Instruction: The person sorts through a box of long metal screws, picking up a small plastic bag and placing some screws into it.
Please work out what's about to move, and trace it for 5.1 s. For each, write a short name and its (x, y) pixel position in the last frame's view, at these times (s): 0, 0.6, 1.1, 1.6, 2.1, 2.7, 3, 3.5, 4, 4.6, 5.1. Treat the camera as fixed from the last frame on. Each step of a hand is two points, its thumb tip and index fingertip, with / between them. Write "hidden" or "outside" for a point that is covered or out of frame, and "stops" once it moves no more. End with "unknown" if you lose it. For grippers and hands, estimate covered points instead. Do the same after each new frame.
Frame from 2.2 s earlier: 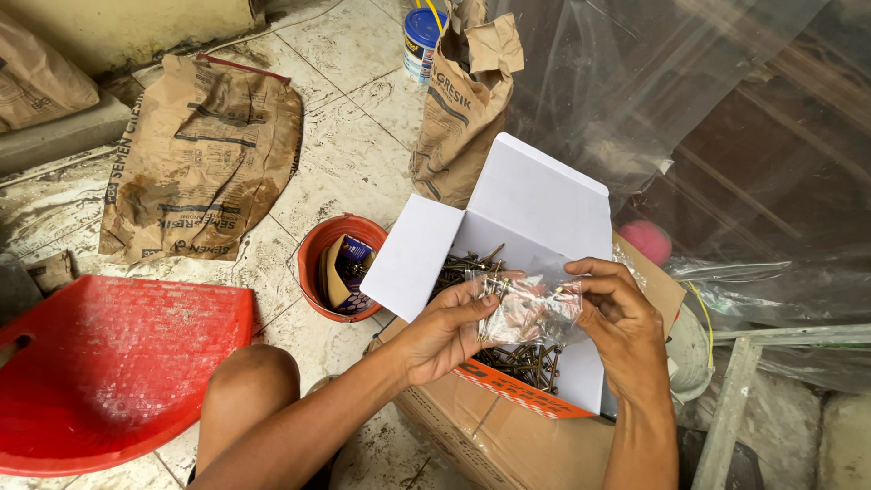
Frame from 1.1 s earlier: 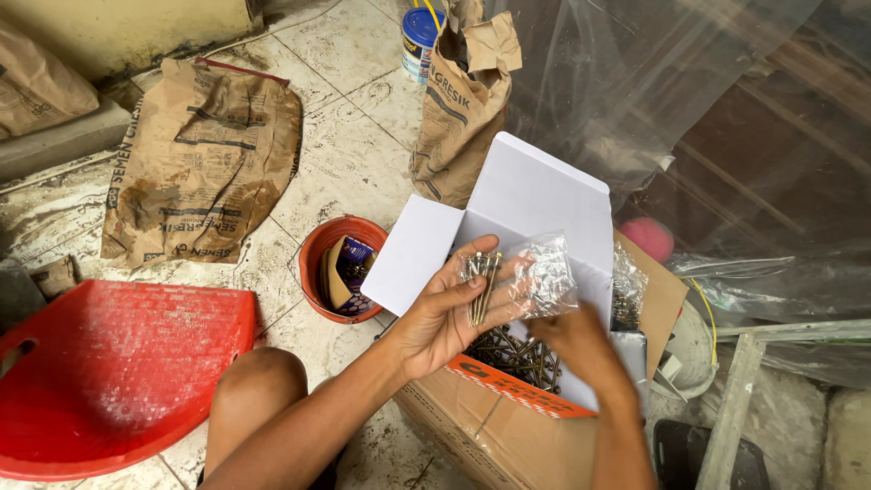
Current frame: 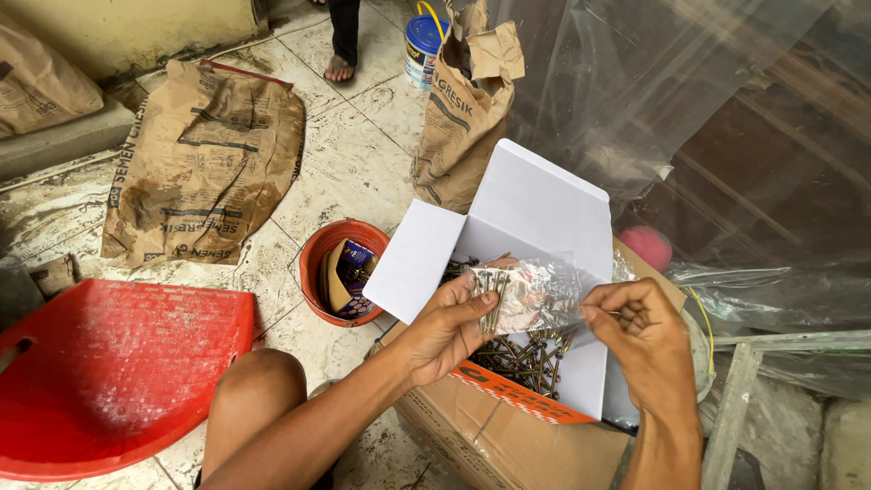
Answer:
small clear plastic bag: (525, 297) (531, 296) (541, 306) (537, 313) (540, 310) (535, 316) (530, 313) (538, 312) (542, 315) (540, 308) (541, 316)
long metal screw: (603, 312) (598, 284) (618, 286) (627, 289) (635, 285) (564, 292) (548, 303) hidden hidden hidden hidden
left hand: (498, 299)/(513, 266) (499, 295)/(517, 265) (508, 306)/(523, 278) (505, 305)/(522, 281) (504, 306)/(519, 277) (510, 310)/(529, 285) (507, 307)/(523, 279) (507, 307)/(521, 272) (519, 320)/(536, 292) (505, 306)/(509, 264) (487, 300)/(510, 286)
right hand: (587, 315)/(607, 309) (606, 322)/(615, 274) (624, 286)/(653, 265) (640, 288)/(671, 278) (657, 282)/(682, 280) (581, 305)/(589, 287) (574, 301)/(573, 289) (615, 296)/(593, 284) (572, 305)/(608, 256) (572, 298)/(603, 254) (570, 302)/(574, 266)

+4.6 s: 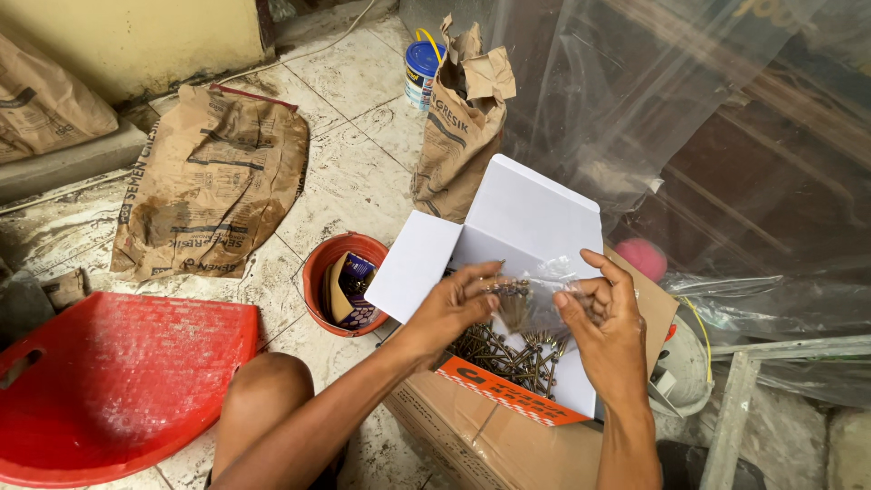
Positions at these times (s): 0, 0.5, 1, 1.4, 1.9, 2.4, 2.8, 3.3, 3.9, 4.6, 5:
small clear plastic bag: (528, 304) (533, 317) (541, 319) (542, 323) (549, 324) (542, 322) (571, 325) (529, 310) stops
small clear plastic bag: hidden hidden hidden hidden hidden hidden (618, 379) (626, 359) (542, 352) (537, 317) (493, 280)
left hand: (498, 306)/(501, 267) (481, 302)/(502, 288) (504, 336)/(497, 327) (513, 302)/(513, 286) (534, 290)/(534, 286) (526, 305)/(527, 291) (528, 302)/(535, 283) (492, 280)/(501, 270) (543, 356)/(539, 340) (504, 303)/(503, 294) (475, 266)/(476, 271)
right hand: (559, 297)/(587, 255) (560, 303)/(563, 269) (635, 316)/(646, 304) (553, 315)/(572, 297) (554, 312)/(574, 287) (587, 306)/(607, 293) (616, 363)/(636, 343) (646, 347)/(644, 340) (549, 353)/(556, 323) (558, 307)/(561, 305) (538, 313)/(531, 300)

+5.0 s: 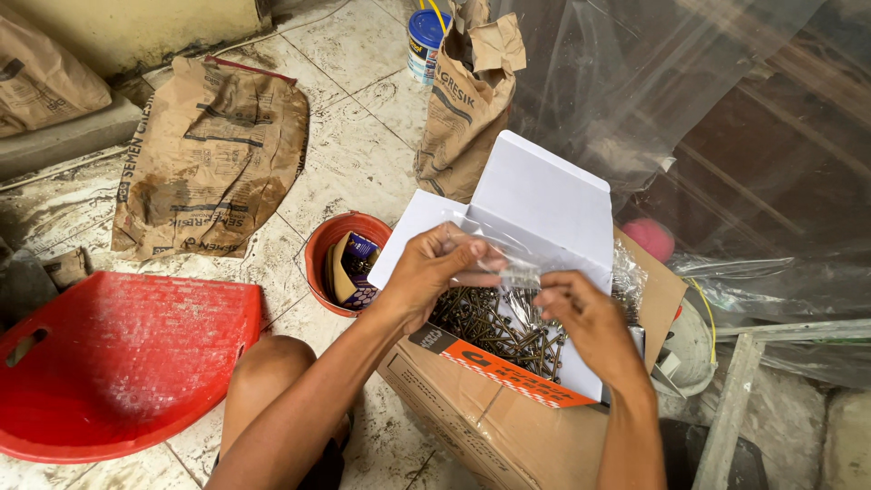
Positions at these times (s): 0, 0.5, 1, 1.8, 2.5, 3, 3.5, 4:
small clear plastic bag: (501, 261) (506, 262) (502, 265) (512, 269) (527, 277) (523, 279) (537, 280) (524, 259)
long metal screw: hidden hidden (600, 281) (563, 277) (554, 291) (530, 283) (513, 288) (483, 259)
left hand: (483, 246)/(483, 252) (494, 252)/(491, 261) (489, 247)/(487, 256) (498, 259)/(503, 258) (514, 280)/(526, 252) (510, 278)/(528, 250) (514, 286)/(533, 271) (498, 263)/(516, 249)
right hand: (547, 295)/(540, 281) (505, 331)/(504, 319) (607, 283)/(634, 252) (578, 269)/(604, 258) (585, 263)/(596, 264) (571, 283)/(558, 257) (577, 282)/(580, 262) (500, 318)/(501, 306)

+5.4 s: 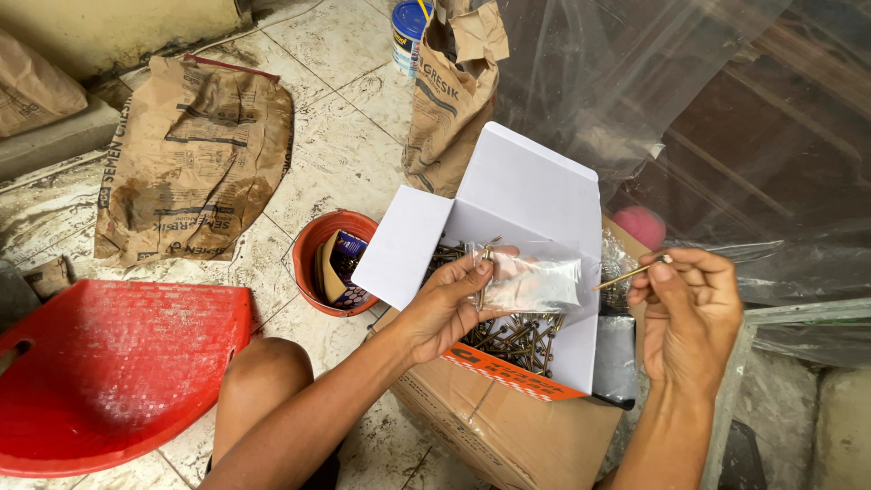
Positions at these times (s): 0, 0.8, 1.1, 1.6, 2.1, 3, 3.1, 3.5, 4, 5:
small clear plastic bag: (525, 279) (536, 297) (535, 297) (519, 271) (500, 243) (519, 267) (519, 271) (537, 295) (536, 293) (528, 282)
long metal screw: (633, 272) (553, 300) (519, 305) hidden hidden hidden hidden hidden hidden hidden
long metal screw: hidden hidden hidden hidden hidden (616, 271) (612, 279) (587, 287) (565, 301) hidden
left hand: (493, 268)/(515, 253) (509, 286)/(530, 271) (508, 291)/(530, 274) (485, 270)/(516, 244) (464, 244)/(493, 216) (487, 261)/(505, 240) (485, 263)/(501, 245) (506, 287)/(529, 268) (508, 290)/(530, 269) (496, 281)/(520, 256)
right hand: (652, 266)/(676, 258) (574, 276)/(585, 267) (569, 279)/(563, 270) (510, 305)/(510, 295) (485, 317)/(476, 309) (632, 285)/(633, 278) (624, 289)/(628, 276) (606, 292)/(645, 273) (596, 279)/(599, 268) (609, 281)/(630, 253)

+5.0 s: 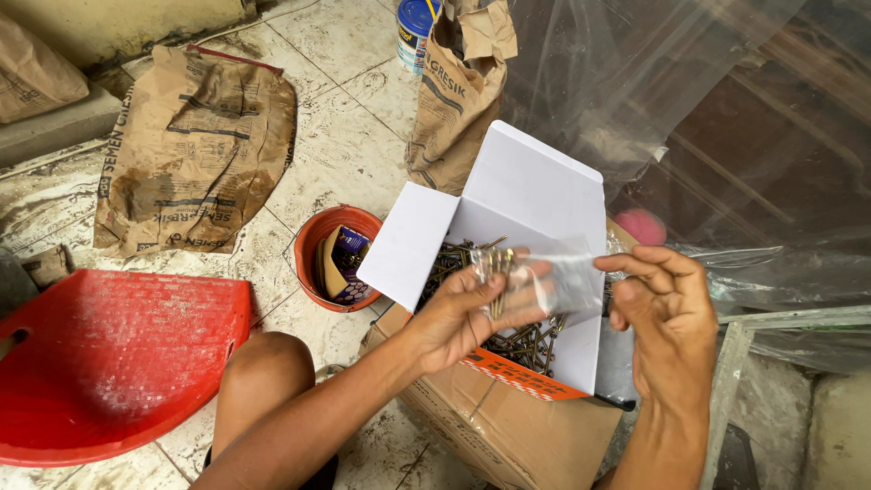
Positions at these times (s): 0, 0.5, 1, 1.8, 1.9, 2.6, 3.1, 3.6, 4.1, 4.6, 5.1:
small clear plastic bag: (536, 283) (523, 265) (529, 275) (543, 295) (542, 296) (521, 263) (527, 265) (526, 244) (499, 244) (542, 286) (541, 295)
long metal screw: hidden hidden hidden (624, 277) (605, 285) (518, 272) (501, 263) hidden hidden hidden hidden
long metal screw: hidden hidden hidden hidden hidden hidden hidden hidden hidden (625, 278) (554, 302)
left hand: (505, 281)/(529, 256) (497, 267)/(510, 237) (501, 270)/(509, 243) (511, 286)/(527, 261) (510, 287)/(533, 266) (487, 258)/(515, 235) (485, 264)/(511, 240) (498, 246)/(520, 216) (471, 241)/(490, 213) (513, 278)/(537, 261) (522, 287)/(543, 266)
right hand: (619, 284)/(640, 256) (494, 315)/(506, 312) (489, 312)/(500, 304) (659, 277)/(670, 264) (632, 287)/(649, 266) (590, 266)/(581, 235) (491, 317)/(485, 300) (475, 266)/(474, 261) (561, 268)/(561, 254) (668, 269)/(687, 275) (589, 274)/(590, 273)

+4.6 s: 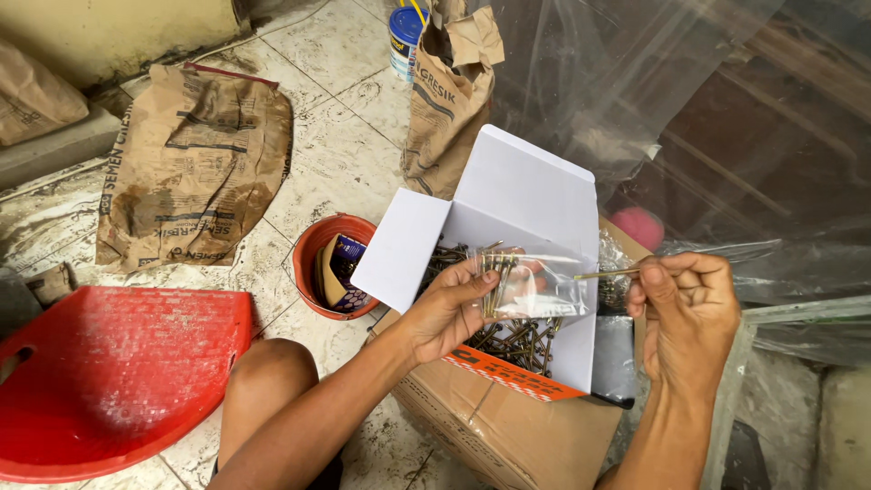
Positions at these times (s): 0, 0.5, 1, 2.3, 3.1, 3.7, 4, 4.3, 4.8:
small clear plastic bag: (528, 284) (528, 294) (515, 281) (539, 291) (544, 306) (536, 299) hidden hidden hidden
small clear plastic bag: hidden hidden hidden hidden (613, 348) (583, 300) (553, 281) (535, 285) (494, 252)
long metal screw: (610, 274) (542, 301) hidden hidden hidden hidden hidden hidden hidden
left hand: (498, 278)/(524, 260) (507, 285)/(529, 265) (498, 278)/(510, 265) (498, 294)/(495, 292) (521, 297)/(529, 260) (558, 341)/(560, 249) (528, 302)/(531, 291) (518, 289)/(514, 270) (488, 253)/(487, 248)
right hand: (649, 263)/(670, 269) (575, 272)/(577, 270) (545, 276)/(576, 236) (626, 299)/(632, 308) (637, 334)/(630, 324) (609, 311)/(595, 294) (556, 297)/(577, 250) (562, 276)/(568, 267) (484, 284)/(485, 284)

